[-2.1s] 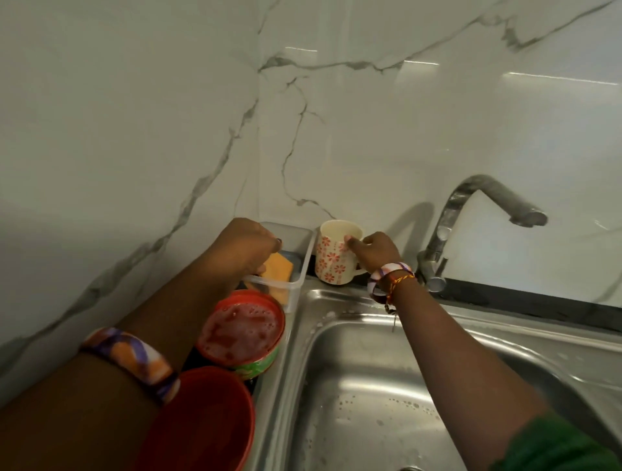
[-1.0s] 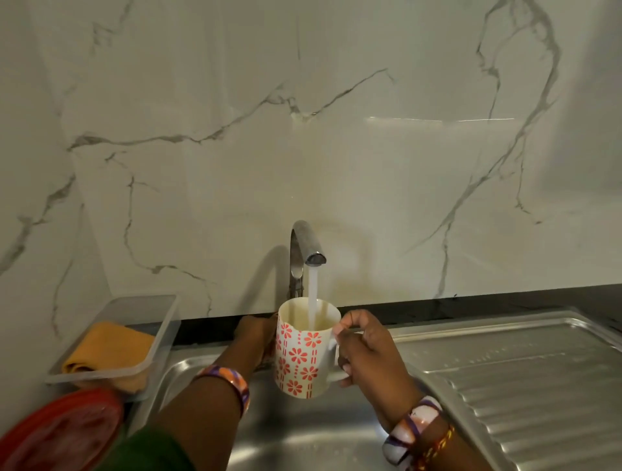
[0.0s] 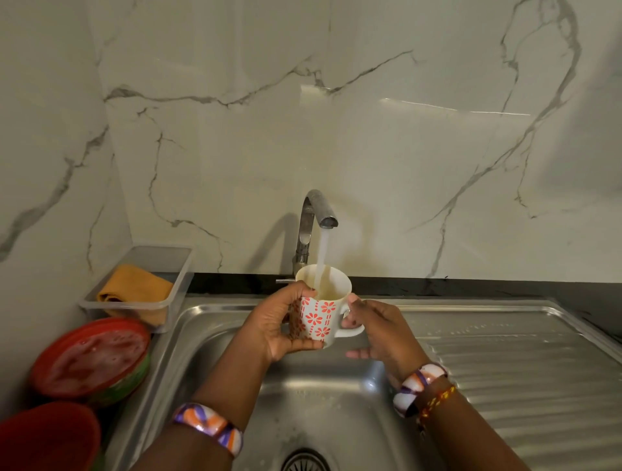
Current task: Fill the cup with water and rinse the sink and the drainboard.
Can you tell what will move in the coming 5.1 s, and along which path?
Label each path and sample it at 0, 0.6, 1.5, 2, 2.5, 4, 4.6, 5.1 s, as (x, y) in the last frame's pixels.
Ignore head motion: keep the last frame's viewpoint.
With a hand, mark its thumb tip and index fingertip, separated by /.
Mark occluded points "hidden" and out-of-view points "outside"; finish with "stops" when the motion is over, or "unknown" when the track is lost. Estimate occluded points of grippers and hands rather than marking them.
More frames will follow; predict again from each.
white mug with red flower pattern: (322, 305) (322, 311) (322, 318) (318, 320) (311, 315) (223, 339) (276, 333) (328, 318)
chrome faucet lever: (285, 281) (285, 281) (285, 281) (285, 281) (285, 279) (302, 268) stops
left hand: (319, 294)/(312, 298) (214, 316)/(231, 320) (188, 417)/(212, 413) (258, 281)/(263, 290) (285, 276)/(283, 283) (214, 357)/(209, 339) (235, 324)/(218, 295) (291, 324)/(276, 293)
right hand: (346, 292)/(339, 309) (348, 281)/(340, 298) (334, 288)/(335, 307) (340, 296)/(341, 312) (333, 295)/(328, 307) (235, 301)/(238, 315) (285, 291)/(287, 308) (329, 278)/(332, 297)

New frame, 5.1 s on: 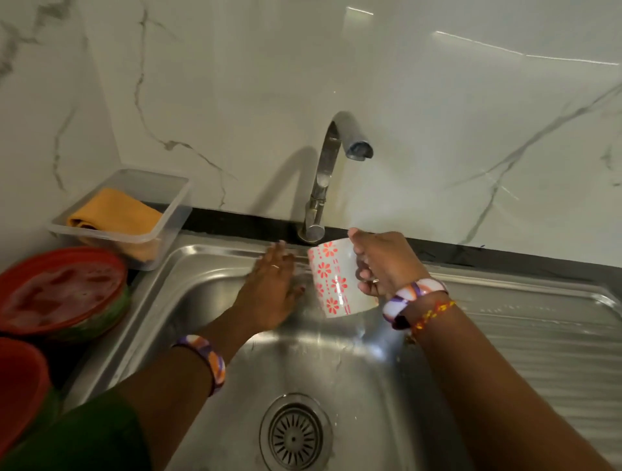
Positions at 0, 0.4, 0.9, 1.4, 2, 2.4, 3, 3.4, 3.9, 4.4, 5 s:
white mug with red flower pattern: (340, 278) (431, 294) (556, 295) outside outside outside (372, 272) (333, 254) (323, 277) (311, 291) (309, 326)
chrome faucet lever: (316, 216) (316, 216) (316, 216) (316, 216) (316, 216) (316, 216) (321, 212) (316, 217) (310, 223) (303, 228) (302, 228)
left hand: (296, 278)/(283, 241) (372, 313)/(361, 269) (456, 319)/(441, 289) (577, 325)/(547, 298) (619, 368)/(588, 324) (464, 344)/(424, 316) (321, 214)/(305, 240) (311, 224)/(316, 239) (305, 223)/(314, 239) stops
right hand: (348, 230)/(349, 254) (439, 246)/(449, 268) (539, 267)/(567, 288) outside outside outside (395, 232)/(409, 249) (365, 219)/(373, 241) (350, 249)/(348, 267) (338, 273)/(338, 289) (332, 312)/(328, 326)

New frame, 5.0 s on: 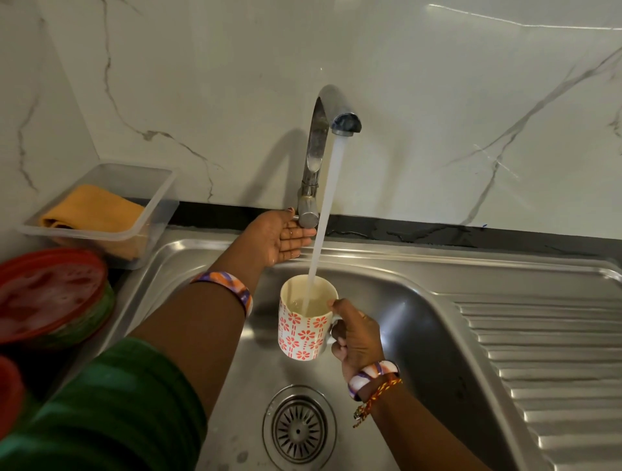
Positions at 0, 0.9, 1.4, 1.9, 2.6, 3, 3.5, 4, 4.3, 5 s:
white mug with red flower pattern: (306, 318) (295, 327) (294, 325) (295, 325) (323, 307) (426, 330) outside outside outside outside
chrome faucet lever: (294, 217) (295, 218) (295, 217) (295, 217) (309, 208) (314, 201) stops
left hand: (294, 213)/(310, 227) (294, 212)/(309, 228) (295, 212)/(310, 226) (295, 211)/(308, 225) (314, 205)/(298, 212) (365, 275)/(357, 281) outside outside outside outside
right hand: (329, 303)/(326, 317) (317, 309)/(319, 324) (314, 305)/(314, 321) (317, 305)/(316, 321) (353, 286)/(355, 307) (471, 301)/(490, 324) outside outside outside outside

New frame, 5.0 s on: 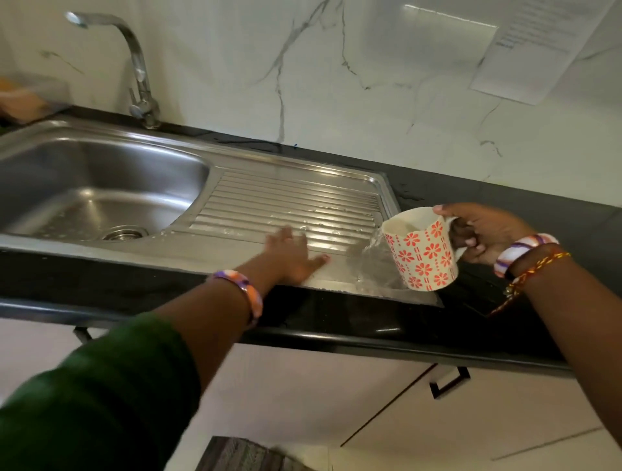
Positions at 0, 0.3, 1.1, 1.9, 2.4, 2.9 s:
white mug with red flower pattern: (421, 250) (439, 264) (412, 212) (382, 178) (345, 181) (389, 170)
left hand: (335, 260)/(314, 234) (385, 290)/(374, 267) (346, 249)/(330, 219) (331, 216)/(316, 197) (296, 196)/(291, 180) (374, 213)/(370, 197)
right hand: (436, 209)/(437, 220) (424, 224)/(445, 235) (401, 182)/(414, 195) (380, 153)/(388, 163) (334, 159)/(343, 169) (376, 151)/(386, 162)

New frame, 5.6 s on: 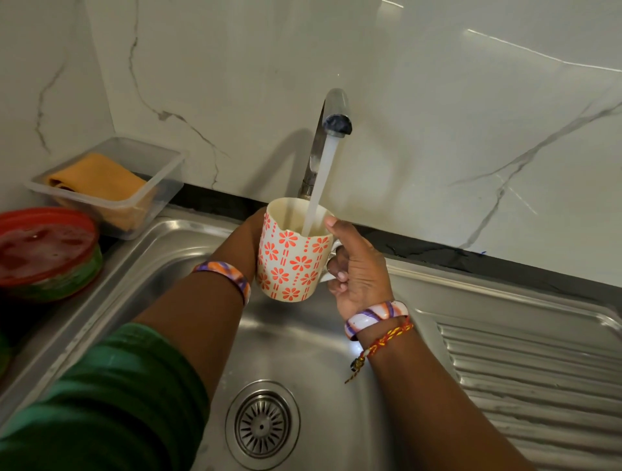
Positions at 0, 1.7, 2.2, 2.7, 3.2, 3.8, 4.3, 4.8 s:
white mug with red flower pattern: (294, 251) (291, 259) (291, 260) (293, 269) (324, 276) (364, 283) (604, 343) outside
chrome faucet lever: hidden hidden hidden (294, 209) (306, 200) stops
right hand: (325, 219)/(335, 239) (323, 231)/(323, 248) (322, 233)/(324, 249) (323, 238)/(326, 258) (348, 237)/(357, 259) (379, 234)/(390, 259) (604, 291)/outside outside

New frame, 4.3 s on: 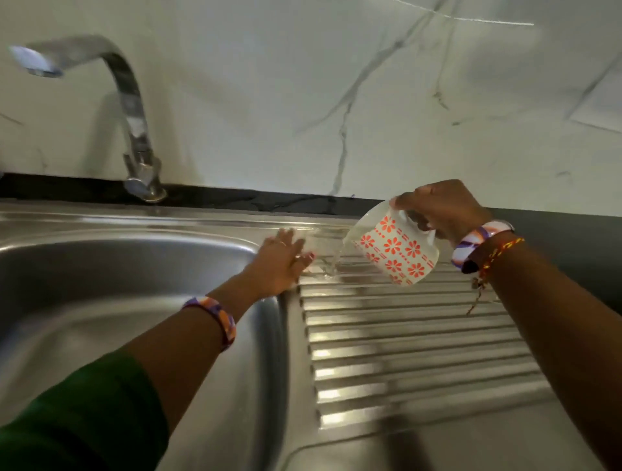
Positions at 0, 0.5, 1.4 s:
white mug with red flower pattern: (394, 244) (519, 259) outside
left hand: (319, 259)/(308, 243) (447, 294)/(426, 262) (434, 463)/(396, 384)
right hand: (391, 200)/(406, 216) (500, 239)/(511, 247) (564, 454)/outside

